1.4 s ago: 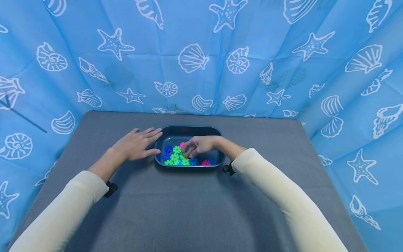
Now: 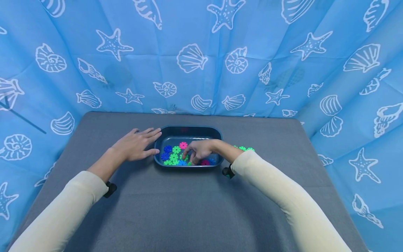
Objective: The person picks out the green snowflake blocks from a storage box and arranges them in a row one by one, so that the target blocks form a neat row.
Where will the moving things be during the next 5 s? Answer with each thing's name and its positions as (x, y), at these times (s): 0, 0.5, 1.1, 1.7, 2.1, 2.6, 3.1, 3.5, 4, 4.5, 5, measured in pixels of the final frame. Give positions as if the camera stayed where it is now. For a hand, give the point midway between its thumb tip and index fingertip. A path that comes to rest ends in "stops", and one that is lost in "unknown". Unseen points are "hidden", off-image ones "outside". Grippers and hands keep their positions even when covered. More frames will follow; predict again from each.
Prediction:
green snowflake block: (190, 164) (195, 163) (217, 159) (250, 151) (259, 153) stops
right hand: (191, 161) (195, 160) (216, 153) (253, 146) (264, 148) (266, 149) (267, 147) (261, 137) (226, 128) (193, 137) (185, 146)

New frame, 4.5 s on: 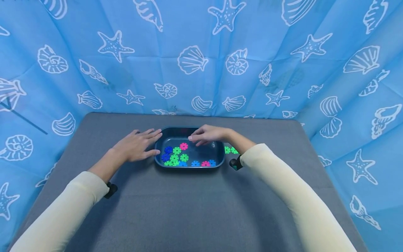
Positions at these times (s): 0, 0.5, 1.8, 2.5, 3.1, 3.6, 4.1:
right hand: (193, 138) (185, 147) (185, 160) (180, 163) (182, 160) stops

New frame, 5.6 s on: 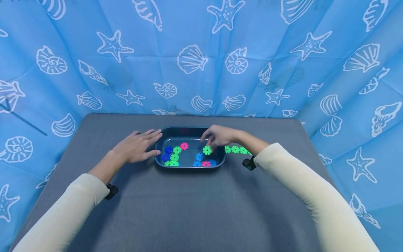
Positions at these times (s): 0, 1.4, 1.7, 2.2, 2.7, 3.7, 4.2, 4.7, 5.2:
green snowflake block: (207, 150) (267, 151) (268, 151) (268, 153) (269, 153) hidden (268, 153) stops
right hand: (210, 144) (273, 149) (274, 150) (275, 152) (275, 146) (215, 126) (184, 145) (175, 157) (175, 161)

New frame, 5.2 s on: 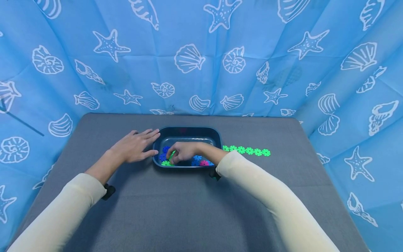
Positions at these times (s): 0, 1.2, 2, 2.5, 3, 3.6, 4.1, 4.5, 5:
green snowflake block: hidden hidden (177, 163) (194, 153) (231, 142) (270, 149) (277, 153) stops
right hand: (173, 161) (175, 164) (182, 159) (197, 148) (235, 138) (277, 144) (284, 150) stops

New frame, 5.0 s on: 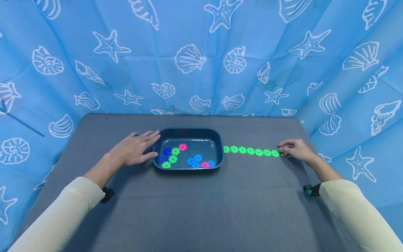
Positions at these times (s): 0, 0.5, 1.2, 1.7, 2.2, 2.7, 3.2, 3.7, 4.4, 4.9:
green snowflake block: (176, 151) (176, 151) (176, 151) (176, 151) (175, 151) (179, 157) (182, 163) (182, 166) stops
right hand: (283, 147) (264, 127) (204, 126) (183, 139) (178, 147) (181, 152) (185, 155) (185, 161) (180, 165) (183, 164)

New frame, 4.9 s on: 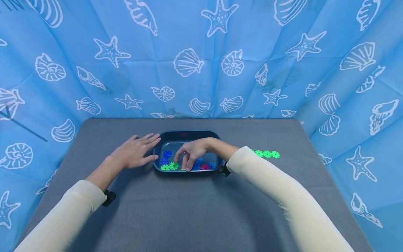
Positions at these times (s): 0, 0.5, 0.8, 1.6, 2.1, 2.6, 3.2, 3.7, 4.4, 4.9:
green snowflake block: (183, 170) (189, 167) (197, 165) (249, 153) (275, 150) (283, 154) (283, 154) (283, 155) hidden hidden
right hand: (183, 166) (190, 162) (199, 158) (253, 149) (280, 146) (291, 151) (290, 151) (289, 142) (240, 119) (200, 131)

